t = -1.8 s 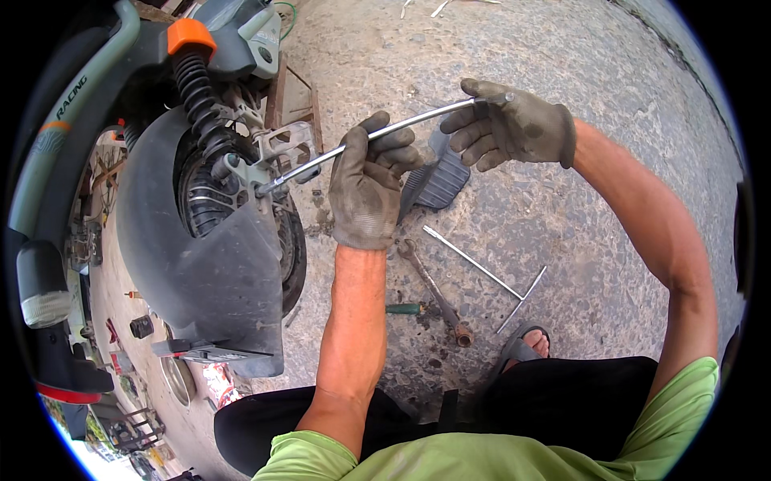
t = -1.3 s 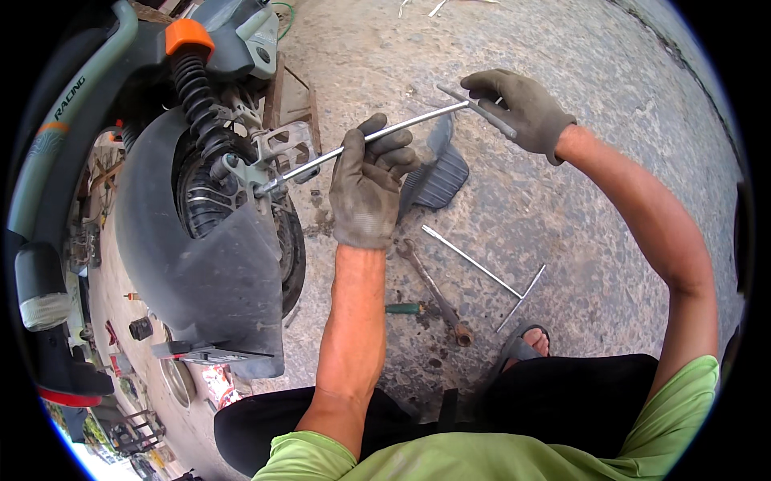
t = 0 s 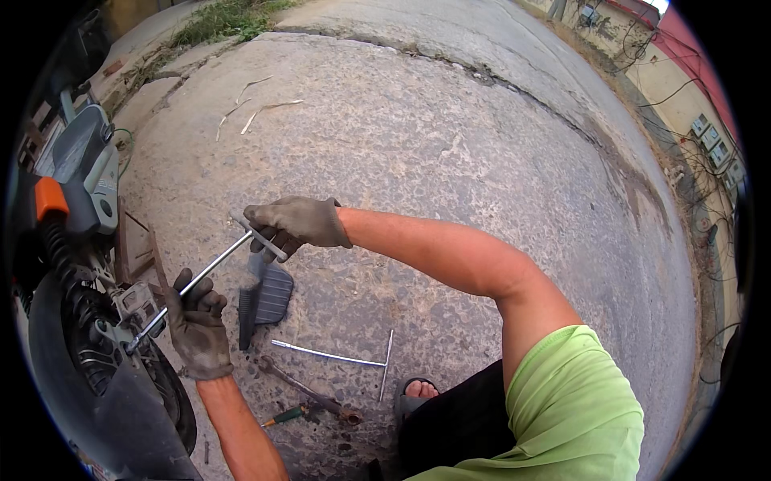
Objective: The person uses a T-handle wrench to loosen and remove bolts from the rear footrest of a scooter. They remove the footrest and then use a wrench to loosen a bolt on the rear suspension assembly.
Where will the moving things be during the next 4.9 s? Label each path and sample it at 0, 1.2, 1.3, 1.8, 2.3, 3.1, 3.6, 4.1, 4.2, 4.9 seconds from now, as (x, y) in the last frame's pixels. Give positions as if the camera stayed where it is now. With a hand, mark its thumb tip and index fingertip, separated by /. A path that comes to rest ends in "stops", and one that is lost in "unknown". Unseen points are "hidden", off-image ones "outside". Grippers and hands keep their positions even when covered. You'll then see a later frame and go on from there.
long chrome T-handle socket wrench: (207, 269) (289, 305) (289, 305) (271, 292) (218, 299) (211, 285) (209, 299) (212, 288) (213, 285) (204, 287)
left hand: (168, 293)/(186, 270) (236, 347)/(252, 333) (234, 350)/(249, 337) (233, 349)/(244, 344) (217, 340)/(226, 314) (158, 322)/(180, 296) (160, 329)/(184, 301) (157, 324)/(180, 296) (159, 321)/(182, 295) (160, 315)/(184, 292)
right hand: (253, 227)/(254, 231) (330, 278)/(320, 279) (329, 279)/(318, 278) (279, 240)/(292, 255) (248, 215)/(251, 245) (251, 224)/(245, 250) (256, 241)/(253, 261) (264, 252)/(246, 242) (265, 244)/(242, 241) (266, 234)/(248, 223)

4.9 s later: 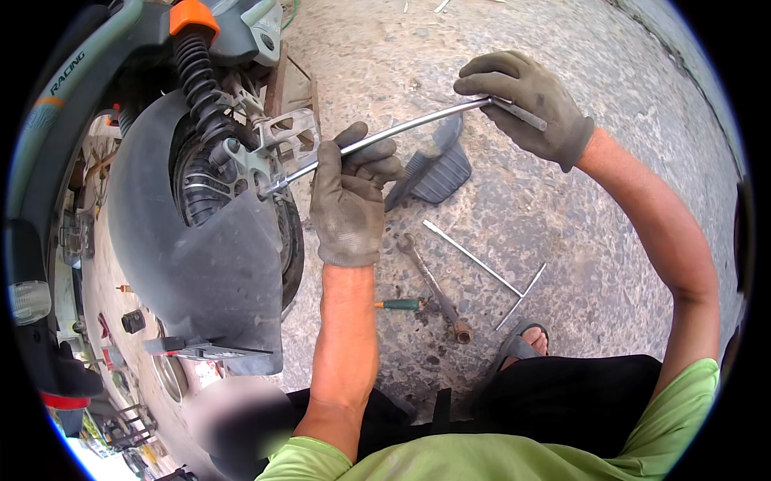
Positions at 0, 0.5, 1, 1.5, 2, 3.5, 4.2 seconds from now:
right hand: (488, 100)/(470, 80) (482, 109)/(473, 89) (484, 109)/(469, 107) (488, 91)/(479, 130) (491, 99)/(496, 116) (488, 99)/(491, 117) (493, 93)/(494, 134)

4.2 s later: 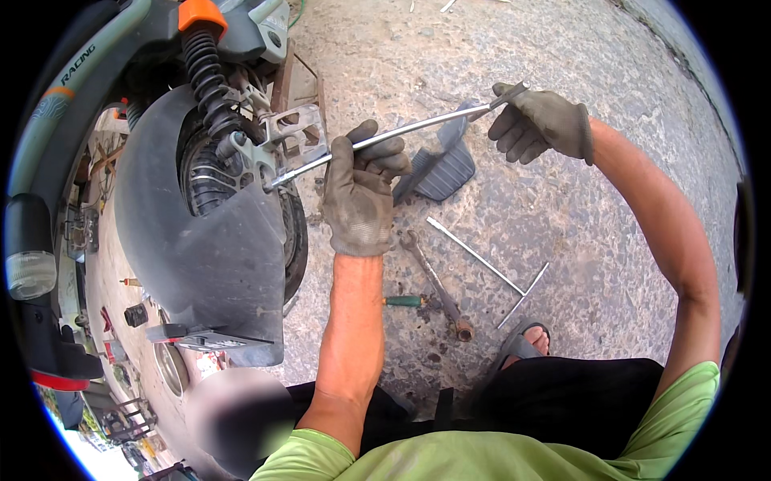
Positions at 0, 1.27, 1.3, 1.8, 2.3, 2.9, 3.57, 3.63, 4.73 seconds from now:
long chrome T-handle socket wrench: (395, 132) (392, 130) (394, 129) (396, 123) (398, 127) (393, 132) (398, 134) (399, 134) (456, 218)
left hand: (333, 144)/(370, 128) (327, 142)/(366, 126) (326, 143)/(365, 127) (327, 141)/(368, 124) (331, 142)/(371, 125) (335, 141)/(374, 127) (334, 143)/(373, 130) (334, 143)/(374, 131) (402, 211)/(421, 216)
right hand: (496, 91)/(497, 131) (496, 89)/(500, 145) (496, 86)/(495, 150) (498, 93)/(487, 82) (499, 92)/(473, 83) (505, 77)/(482, 67) (495, 93)/(496, 107) (491, 104)/(492, 126) (515, 206)/(527, 210)

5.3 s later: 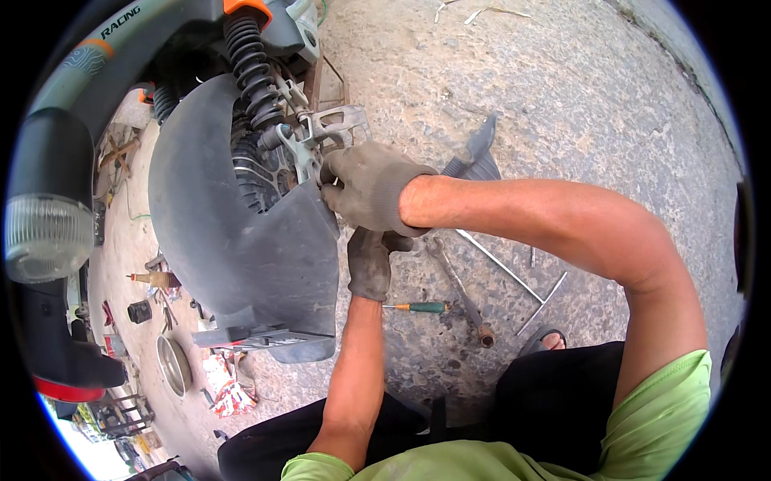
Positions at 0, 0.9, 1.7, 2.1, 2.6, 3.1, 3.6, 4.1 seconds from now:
dark gray plastic rear fender: (251, 243) (241, 241) (229, 223) (226, 228) (228, 228) (235, 225) stops
left hand: (379, 218)/(391, 215) (309, 217)/(329, 200) (289, 223)/(318, 195) (289, 212)/(314, 190) (288, 209)/(314, 187) (302, 207)/(301, 186) (290, 213)/(290, 192) (287, 212)/(288, 192)
right hand: (330, 190)/(336, 175) (324, 178)/(331, 164) (318, 173)/(325, 162) (311, 176)/(319, 162) (319, 174)/(328, 159) (314, 172)/(325, 169) (319, 176)/(326, 162) (317, 174)/(326, 159)

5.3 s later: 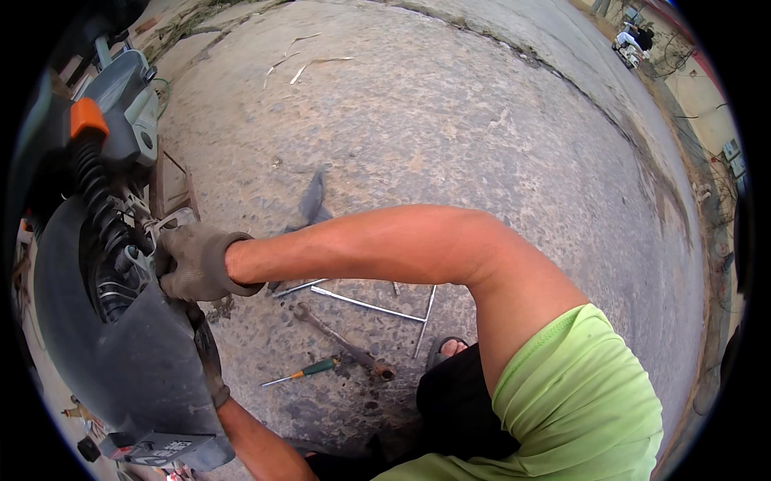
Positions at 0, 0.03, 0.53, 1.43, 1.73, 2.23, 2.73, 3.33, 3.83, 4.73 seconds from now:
dark gray plastic rear fender: (120, 354) (120, 355) (121, 353) (127, 370) stops
left hand: (161, 324)/(156, 305) (161, 325)/(156, 305) (167, 328)/(163, 308) (223, 331)/(238, 319) (244, 320)/(255, 312) (265, 336)/(251, 331) (282, 346)/(262, 339) stops
right hand: (168, 284)/(173, 269) (168, 284)/(173, 267) (200, 286)/(205, 269) (345, 282)/(347, 276) (342, 287)/(346, 279) (251, 273)/(261, 274) (171, 221)/(168, 226) (161, 223)/(162, 223) (163, 215)/(163, 225) (164, 229)/(162, 234)

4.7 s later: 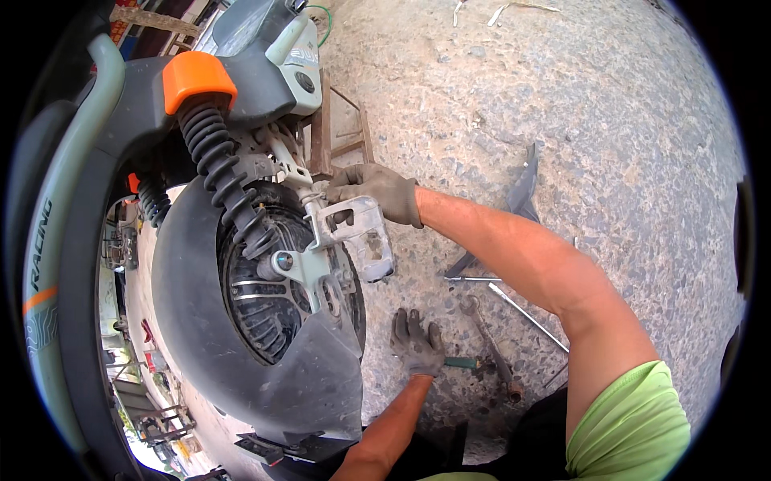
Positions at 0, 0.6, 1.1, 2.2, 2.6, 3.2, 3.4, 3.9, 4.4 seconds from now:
right hand: (329, 194)/(325, 195) (329, 201)/(335, 186) (334, 197)/(321, 199) (321, 184)/(325, 187) (319, 194)/(329, 192) (316, 190)/(324, 190) (315, 189)/(326, 186) (315, 192)/(323, 192) (318, 177)/(325, 178)

